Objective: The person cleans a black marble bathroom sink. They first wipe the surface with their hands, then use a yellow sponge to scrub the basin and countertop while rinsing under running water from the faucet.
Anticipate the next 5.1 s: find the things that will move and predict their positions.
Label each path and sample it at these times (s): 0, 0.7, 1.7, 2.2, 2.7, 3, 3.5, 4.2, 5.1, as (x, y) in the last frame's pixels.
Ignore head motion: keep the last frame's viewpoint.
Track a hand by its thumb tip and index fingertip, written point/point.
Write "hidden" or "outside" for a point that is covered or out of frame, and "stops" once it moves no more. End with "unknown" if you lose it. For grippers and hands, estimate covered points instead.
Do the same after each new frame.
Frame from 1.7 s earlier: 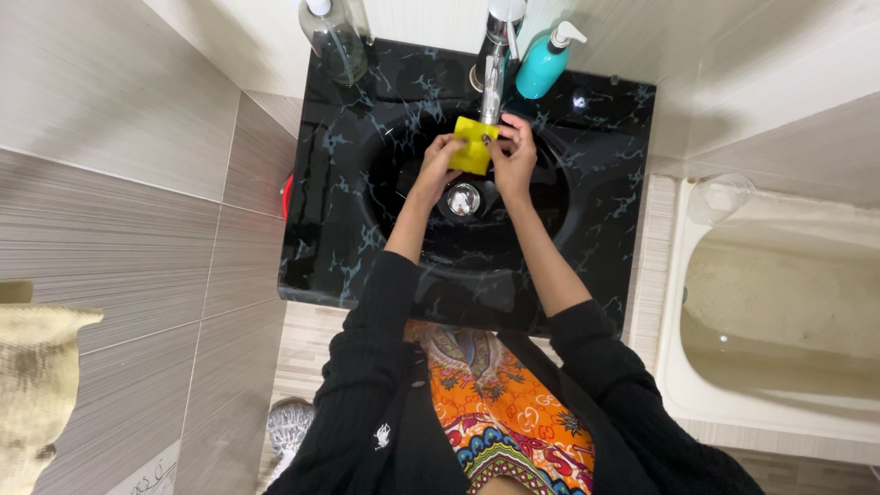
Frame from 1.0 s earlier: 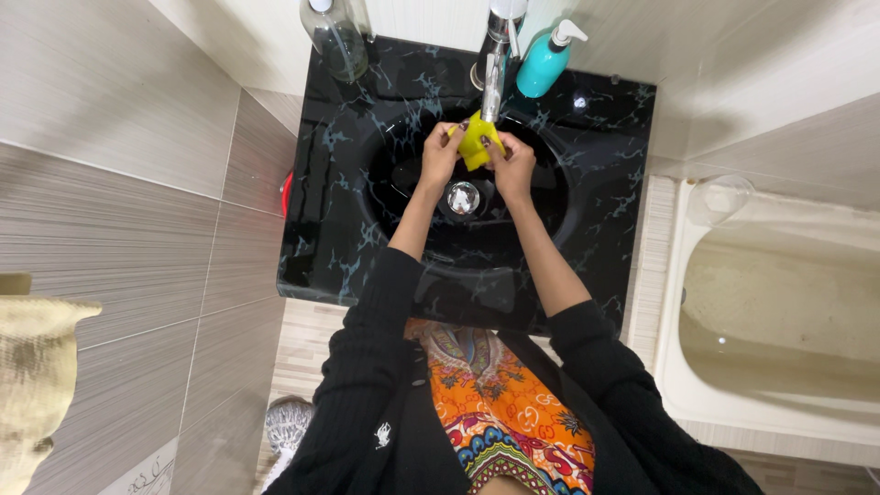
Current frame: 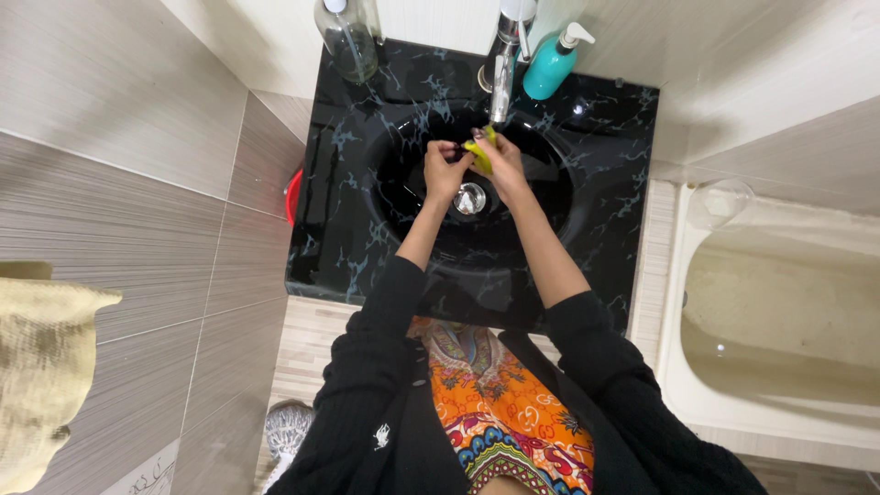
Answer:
left hand: (470, 153)/(450, 145) (428, 148)/(437, 148) (443, 146)/(453, 146) (449, 146)/(458, 144) (445, 144)/(453, 142) (444, 143)/(452, 142) (445, 145)/(453, 144) (442, 148)/(452, 147) (464, 147)/(467, 145)
right hand: (481, 137)/(475, 133) (477, 136)/(472, 162) (474, 146)/(478, 156) (486, 139)/(483, 132) (485, 124)/(477, 122) (483, 120)/(467, 116) (488, 115)/(471, 133) (493, 130)/(486, 170) (497, 151)/(498, 131)

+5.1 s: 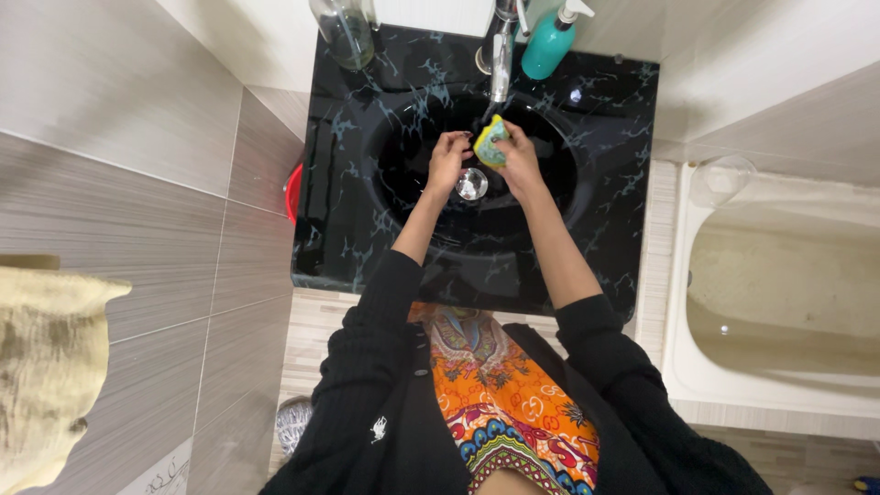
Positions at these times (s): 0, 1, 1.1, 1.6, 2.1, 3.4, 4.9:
yellow sponge with patterned side: (491, 143) (483, 127) (485, 127) (487, 125) (479, 123) (479, 116) (525, 120)
left hand: (462, 138)/(466, 136) (466, 120)/(478, 118) (469, 119)/(481, 118) (482, 124)/(480, 117) (482, 119)/(476, 108) (414, 123)/(444, 129) (523, 56)/(532, 35)
right hand: (497, 141)/(496, 121) (494, 130)/(504, 107) (493, 130)/(505, 109) (496, 129)/(511, 114) (503, 114)/(484, 112) (476, 95)/(478, 123) (531, 99)/(519, 132)

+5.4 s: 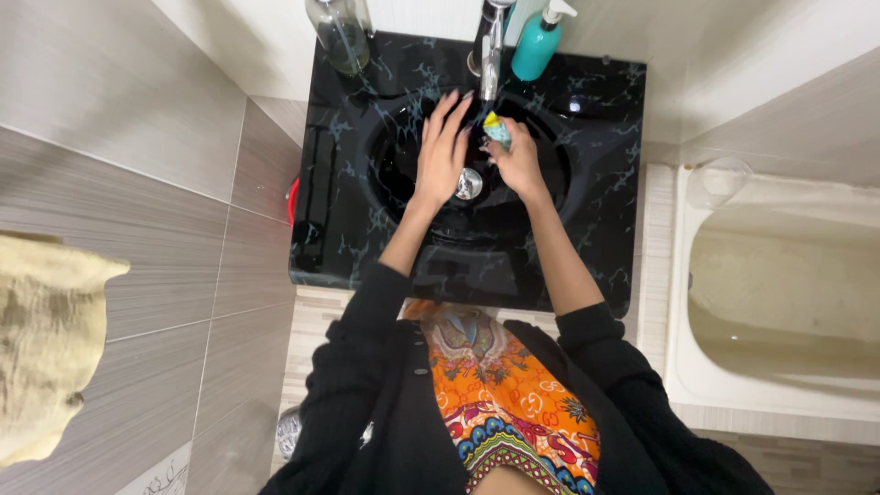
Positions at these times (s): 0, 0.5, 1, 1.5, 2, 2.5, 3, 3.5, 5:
yellow sponge with patterned side: (496, 131) (460, 179) (462, 178) (460, 183) (484, 189) (490, 161) (488, 157) (500, 174) (573, 116)
left hand: (463, 133)/(467, 98) (442, 169)/(449, 148) (435, 173)/(437, 157) (443, 178)/(445, 176) (458, 192)/(454, 161) (436, 172)/(451, 171) (432, 169)/(451, 168) (469, 184)/(478, 180) (536, 211)/(537, 196)
right hand: (491, 143)/(493, 118) (460, 184)/(471, 153) (473, 171)/(480, 148) (475, 176)/(485, 156) (486, 168)/(475, 166) (505, 125)/(492, 171) (496, 123)/(487, 162) (490, 178)/(493, 164) (550, 136)/(570, 101)

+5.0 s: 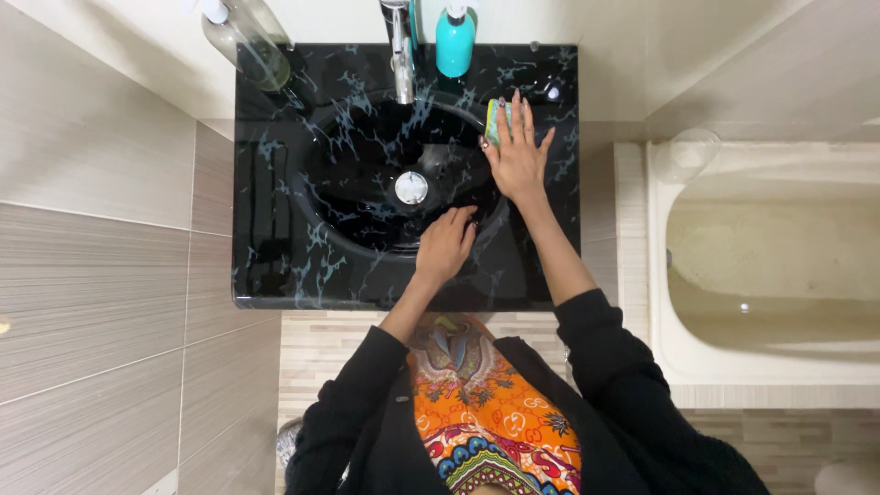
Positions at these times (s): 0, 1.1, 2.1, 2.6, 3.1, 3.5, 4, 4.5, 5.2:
yellow sponge with patterned side: (505, 121) (506, 101) (502, 78) (526, 72) (534, 72) (556, 75) (546, 139) (547, 101) (557, 89)
left hand: (473, 225)/(472, 208) (476, 230)/(469, 199) (479, 232)/(471, 201) (480, 232)/(472, 201) (480, 231)/(470, 199) (478, 231)/(469, 200) (476, 230)/(470, 198) (474, 229)/(467, 197) (506, 183)/(507, 144)
right hand: (485, 143)/(500, 105) (490, 124)/(497, 89) (497, 99)/(498, 67) (510, 88)/(524, 56) (516, 91)/(528, 60) (543, 87)/(552, 59) (531, 161)/(538, 133) (535, 124)/(539, 90) (538, 110)/(549, 78)

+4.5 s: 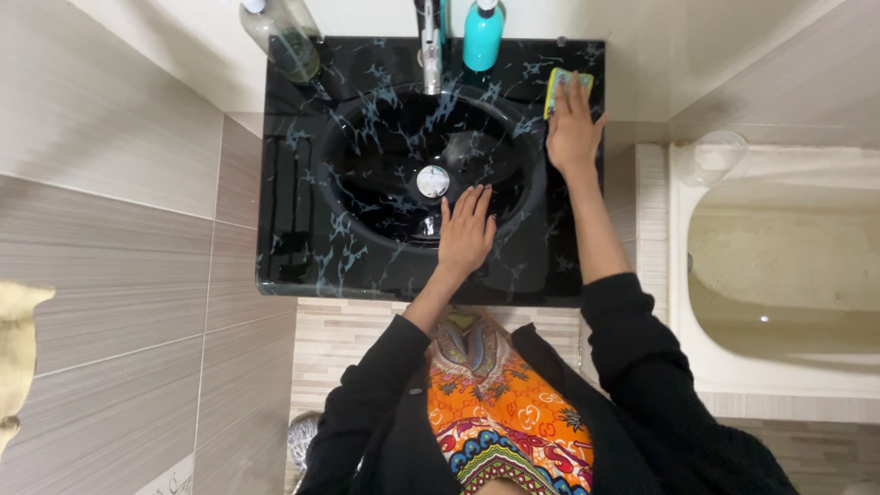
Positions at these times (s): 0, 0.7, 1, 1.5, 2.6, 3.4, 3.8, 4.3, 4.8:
yellow sponge with patterned side: (568, 94) (578, 81) (582, 83) (552, 74) (528, 71) (597, 71) (558, 149) (546, 104) (579, 163)
left hand: (491, 219)/(486, 187) (525, 174)/(528, 135) (535, 140)/(532, 101) (508, 124)/(501, 88) (499, 133)/(498, 90) (500, 130)/(496, 89) (500, 131)/(498, 90) (497, 132)/(497, 92) (537, 150)/(536, 114)
right hand: (555, 116)/(561, 82) (559, 102)/(571, 70) (564, 105)/(573, 72) (539, 97)/(544, 62) (522, 96)/(521, 64) (582, 94)/(590, 63) (547, 174)/(547, 142) (533, 130)/(534, 94) (563, 182)/(567, 151)

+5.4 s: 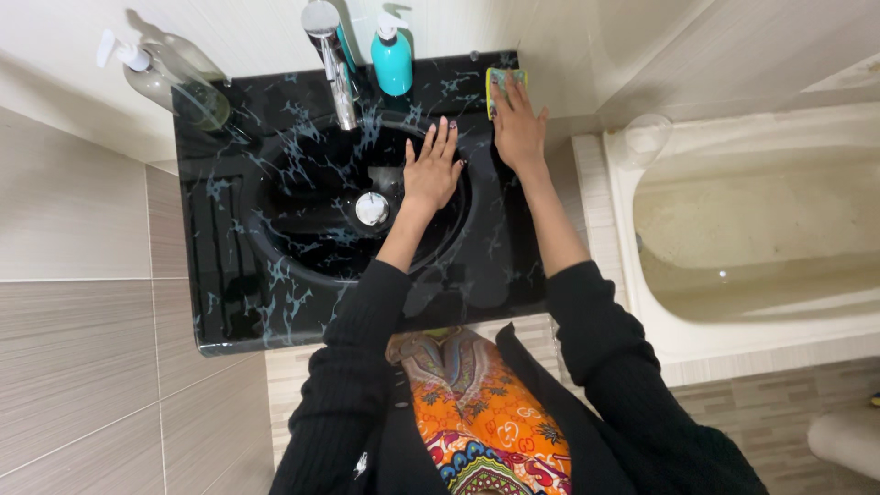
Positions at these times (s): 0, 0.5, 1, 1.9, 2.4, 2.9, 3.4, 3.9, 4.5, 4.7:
yellow sponge with patterned side: (506, 92) (505, 205) (493, 118) (508, 136) (505, 216) (500, 178) (500, 240) (487, 236) (510, 192) (491, 227)
left hand: (459, 163)/(452, 124) (463, 212)/(457, 176) (462, 212)/(452, 178) (457, 211)/(452, 177) (454, 212)/(449, 177) (448, 231)/(442, 195) (449, 258)/(454, 224) stops
right hand: (497, 114)/(494, 82) (489, 223)/(496, 194) (480, 141)/(485, 109) (490, 158)/(499, 123) (484, 236)/(494, 203) (482, 195)/(487, 160) (486, 251)/(496, 224) (472, 249)/(479, 218) (487, 203)/(500, 173) (474, 241)/(481, 209)

